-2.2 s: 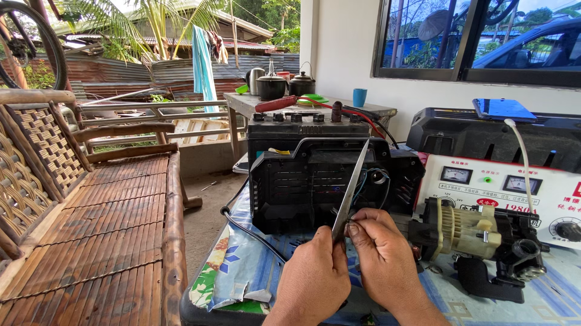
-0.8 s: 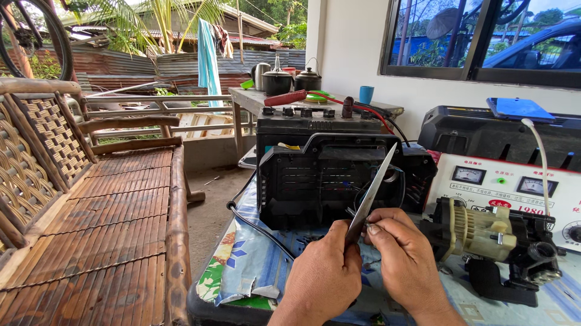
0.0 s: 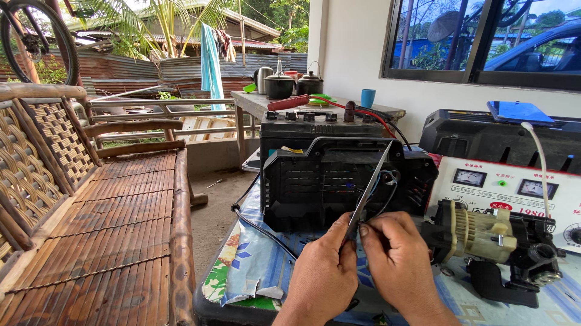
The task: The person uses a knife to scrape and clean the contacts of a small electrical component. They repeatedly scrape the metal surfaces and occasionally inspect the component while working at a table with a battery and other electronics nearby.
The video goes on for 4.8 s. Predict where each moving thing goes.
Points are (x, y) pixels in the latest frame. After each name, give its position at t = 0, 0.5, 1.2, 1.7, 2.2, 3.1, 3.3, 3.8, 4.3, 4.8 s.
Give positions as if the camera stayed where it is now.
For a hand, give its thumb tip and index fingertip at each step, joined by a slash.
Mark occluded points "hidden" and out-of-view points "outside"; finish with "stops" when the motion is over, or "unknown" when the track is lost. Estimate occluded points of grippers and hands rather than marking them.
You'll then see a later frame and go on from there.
long kitchen knife: (362, 203) (370, 207) (364, 205) (365, 205) (311, 193) (341, 196) (346, 197) (314, 198) (308, 201) (382, 214)
black electrical cable with wire ends: (360, 225) (361, 230) (358, 229) (359, 227) (349, 233) (348, 236) (349, 239) (343, 237) (339, 235) (361, 219)
left hand: (349, 246)/(350, 215) (351, 249)/(352, 216) (348, 251)/(344, 218) (352, 249)/(345, 218) (340, 224)/(334, 219) (350, 246)/(339, 251) (347, 245)/(337, 249) (335, 231)/(338, 242) (329, 227)/(332, 241) (360, 253)/(344, 218)
right hand: (366, 230)/(366, 232) (371, 230)/(355, 223) (363, 235)/(360, 235) (368, 232)/(362, 233) (362, 236)/(352, 238) (355, 231)/(354, 248) (356, 230)/(357, 251) (351, 239)/(340, 229) (342, 249)/(335, 218) (367, 228)/(357, 230)

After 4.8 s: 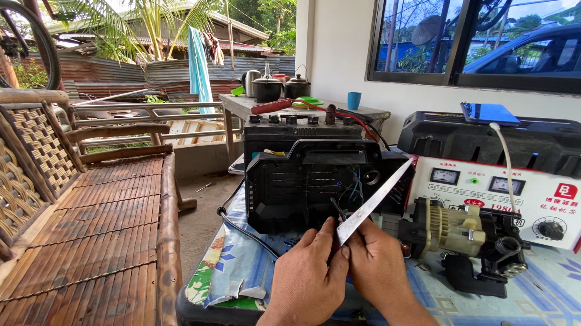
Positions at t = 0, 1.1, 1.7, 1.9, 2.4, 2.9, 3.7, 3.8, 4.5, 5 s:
long kitchen knife: (361, 214) (355, 210) (359, 210) (359, 211) (355, 208) (355, 212) (298, 193) (300, 195) (304, 196) (327, 196)
black electrical cable with wire ends: (343, 219) (344, 222) (347, 223) (349, 222) (345, 220) (348, 222) (329, 233) (330, 234) (331, 236) (327, 240)
left hand: (341, 253)/(327, 219) (337, 236)/(337, 254) (341, 236)/(331, 258) (342, 235)/(331, 259) (336, 232)/(332, 258) (337, 234)/(330, 262) (321, 230)/(322, 231) (324, 230)/(322, 238) (326, 239)/(325, 243) (324, 250)/(322, 255)
right hand: (348, 228)/(339, 230) (352, 224)/(341, 226) (361, 219)/(346, 220) (363, 217)/(350, 219) (358, 221)/(343, 221) (362, 217)/(348, 219) (338, 233)/(327, 239) (334, 233)/(324, 241) (341, 233)/(331, 241) (340, 237)/(334, 247)

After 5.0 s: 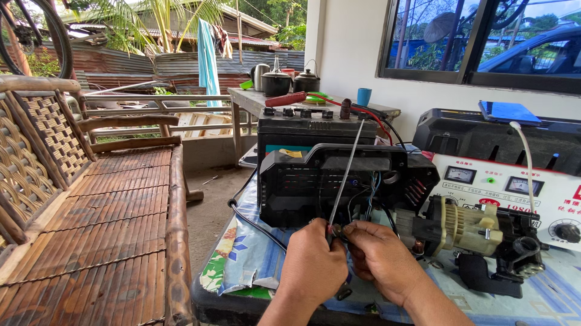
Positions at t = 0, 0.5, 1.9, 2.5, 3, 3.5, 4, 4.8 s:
long kitchen knife: (340, 190) (324, 182) (340, 190) (322, 186) (306, 185) (323, 188) (315, 188) (298, 189)
left hand: (336, 243)/(333, 247) (327, 227)/(322, 233) (346, 235)/(340, 237) (336, 230)/(335, 239) (327, 224)/(331, 229) (337, 231)/(340, 237) (331, 230)/(336, 233) (324, 226)/(326, 225)
right hand: (351, 231)/(345, 240) (351, 233)/(348, 245) (347, 240)/(339, 232) (344, 241)/(337, 236) (349, 233)/(344, 238) (350, 233)/(342, 234) (349, 235)/(345, 239) (333, 241)/(324, 234)

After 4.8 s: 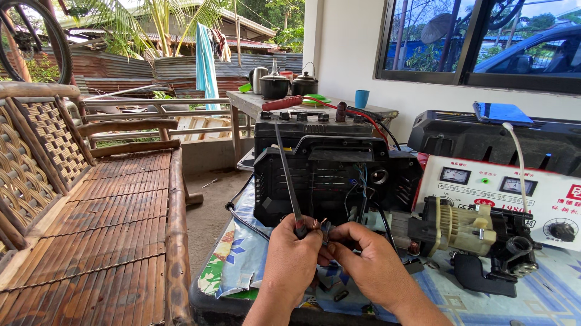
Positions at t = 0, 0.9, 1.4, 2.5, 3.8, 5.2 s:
long kitchen knife: (292, 192) (301, 187) (323, 189) (299, 189) (309, 188) (373, 214)
black electrical cable with wire ends: (325, 235) (333, 235) (337, 231) (343, 235) (343, 231) (351, 220)
left hand: (318, 228)/(320, 228) (320, 236)/(317, 228) (330, 234)/(323, 211) (320, 222)/(322, 232) (325, 224)/(329, 229) (356, 246)/(334, 215)
right hand: (327, 243)/(319, 236) (339, 237)/(329, 240) (345, 234)/(340, 235) (365, 230)/(377, 222) (341, 233)/(334, 237) (365, 224)/(354, 219)

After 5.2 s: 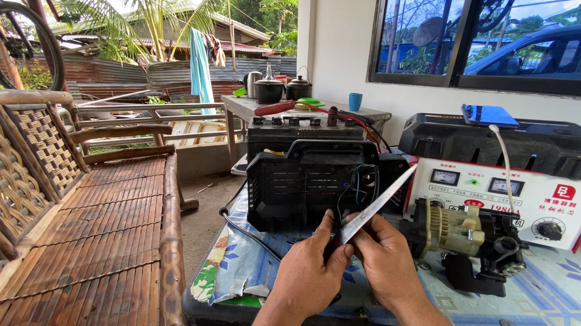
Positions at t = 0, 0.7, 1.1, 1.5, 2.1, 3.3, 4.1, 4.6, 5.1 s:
long kitchen knife: (363, 218) (368, 220) (367, 221) (365, 219) (340, 205) (302, 193) (305, 195) (360, 219) (365, 217)
black electrical cable with wire ends: (342, 224) (347, 223) (347, 223) (347, 220) (350, 226) (334, 240) (333, 237) (349, 223) (345, 222)
left hand: (347, 251)/(325, 219) (348, 250)/(340, 215) (346, 252)/(338, 220) (347, 250)/(338, 217) (334, 228)/(327, 215) (322, 229)/(323, 241) (321, 230)/(321, 245) (346, 249)/(335, 236) (346, 241)/(333, 226)
right hand: (356, 228)/(345, 223) (362, 226)/(353, 217) (366, 224)/(356, 216) (365, 221)/(354, 216) (358, 224)/(349, 217) (332, 249)/(325, 237) (333, 240)/(327, 248) (361, 222)/(353, 226) (357, 225)/(343, 228)

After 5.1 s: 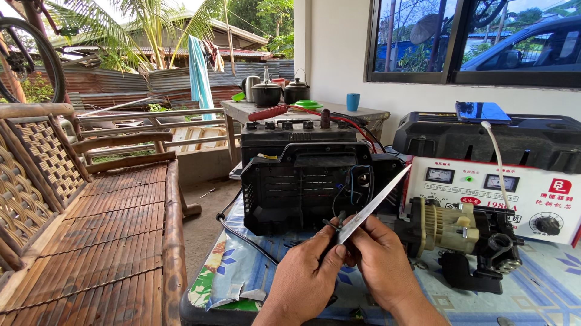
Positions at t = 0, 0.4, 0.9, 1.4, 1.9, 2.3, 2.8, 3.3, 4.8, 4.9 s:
long kitchen knife: (360, 219) (361, 223) (359, 222) (361, 223) (358, 218) (360, 221) (360, 222) (355, 219) (300, 194) (300, 194)
black electrical cable with wire ends: (341, 225) (341, 225) (341, 224) (347, 224) (342, 224) (344, 223) (343, 225) (343, 224) (331, 238) (330, 240)
left hand: (341, 244)/(329, 228) (343, 248)/(335, 229) (341, 250)/(330, 222) (347, 246)/(338, 217) (340, 245)/(334, 223) (345, 247)/(334, 223) (340, 250)/(337, 220) (338, 243)/(337, 222) (319, 229)/(319, 243) (318, 230)/(320, 243)
right hand: (353, 227)/(339, 230) (354, 224)/(339, 226) (353, 227)/(340, 234) (357, 226)/(343, 229) (354, 229)/(338, 229) (359, 231)/(342, 227) (355, 234)/(340, 236) (355, 235)/(338, 231) (334, 238)/(325, 243) (324, 246)/(315, 244)

